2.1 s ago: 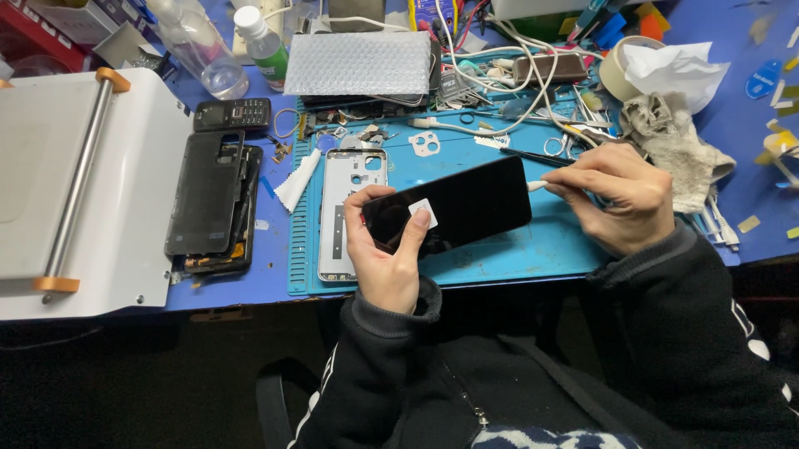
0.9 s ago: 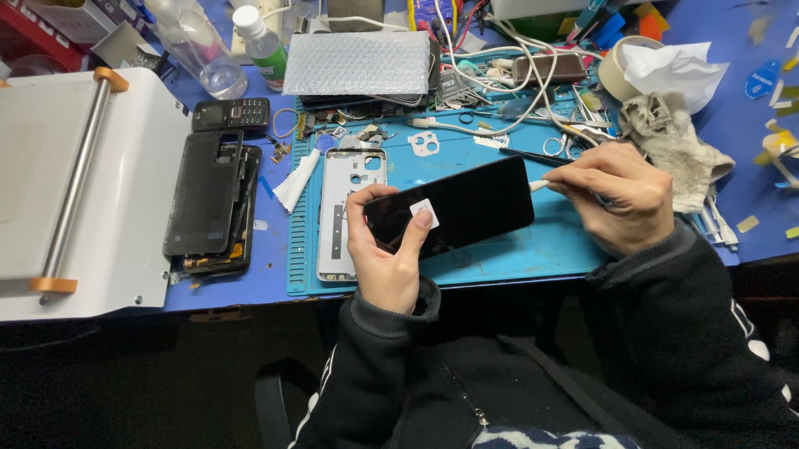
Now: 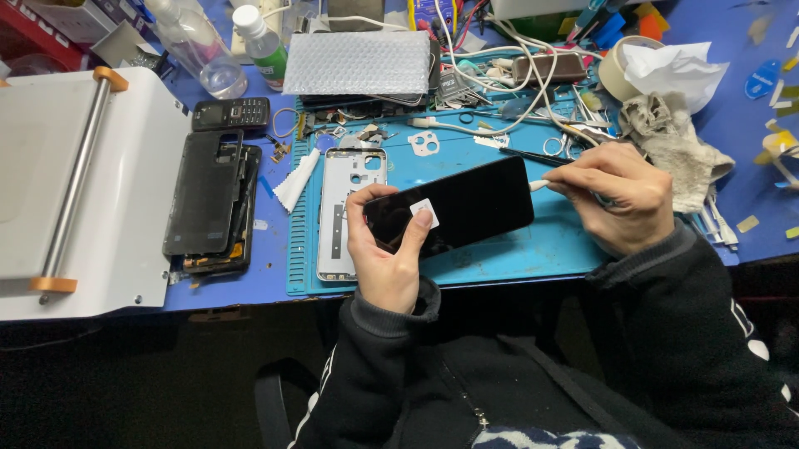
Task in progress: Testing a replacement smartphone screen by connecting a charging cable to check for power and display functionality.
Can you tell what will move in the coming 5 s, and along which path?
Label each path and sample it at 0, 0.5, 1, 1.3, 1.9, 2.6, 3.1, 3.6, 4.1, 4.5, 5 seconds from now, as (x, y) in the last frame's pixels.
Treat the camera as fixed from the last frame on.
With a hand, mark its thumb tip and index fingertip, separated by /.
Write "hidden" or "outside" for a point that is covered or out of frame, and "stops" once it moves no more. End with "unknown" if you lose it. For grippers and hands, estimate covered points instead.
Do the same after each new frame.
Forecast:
right hand: (556, 184)/(554, 170) (553, 184)/(553, 171) (553, 183)/(551, 166) (539, 212)/(542, 167) (531, 222)/(540, 169) stops

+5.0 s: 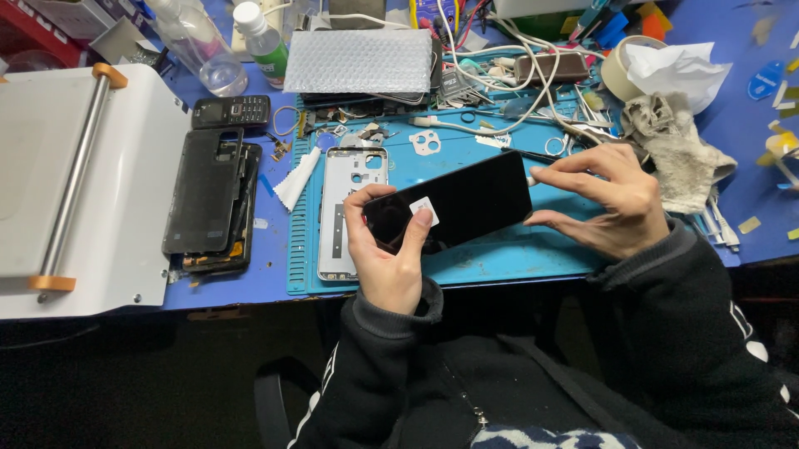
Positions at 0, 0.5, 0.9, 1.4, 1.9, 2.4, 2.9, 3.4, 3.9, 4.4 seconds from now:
right hand: (533, 223)/(539, 173) (533, 224)/(538, 172) (532, 222)/(539, 172) (531, 223)/(536, 170) (541, 200)/(538, 179) stops

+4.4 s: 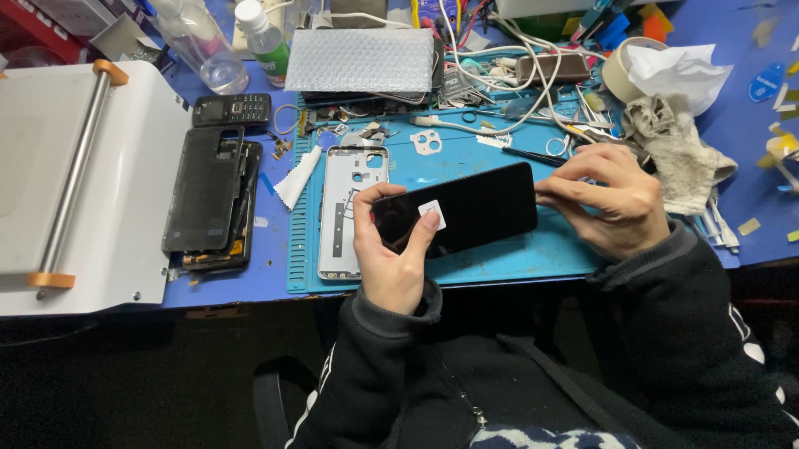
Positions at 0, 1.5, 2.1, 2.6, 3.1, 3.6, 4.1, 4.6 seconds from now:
right hand: (543, 201)/(543, 184) (542, 202)/(544, 185) (543, 203)/(544, 185) (544, 205)/(545, 186) (545, 202)/(544, 185) (545, 202)/(546, 183) (558, 182)/(549, 170) (560, 183)/(552, 171)

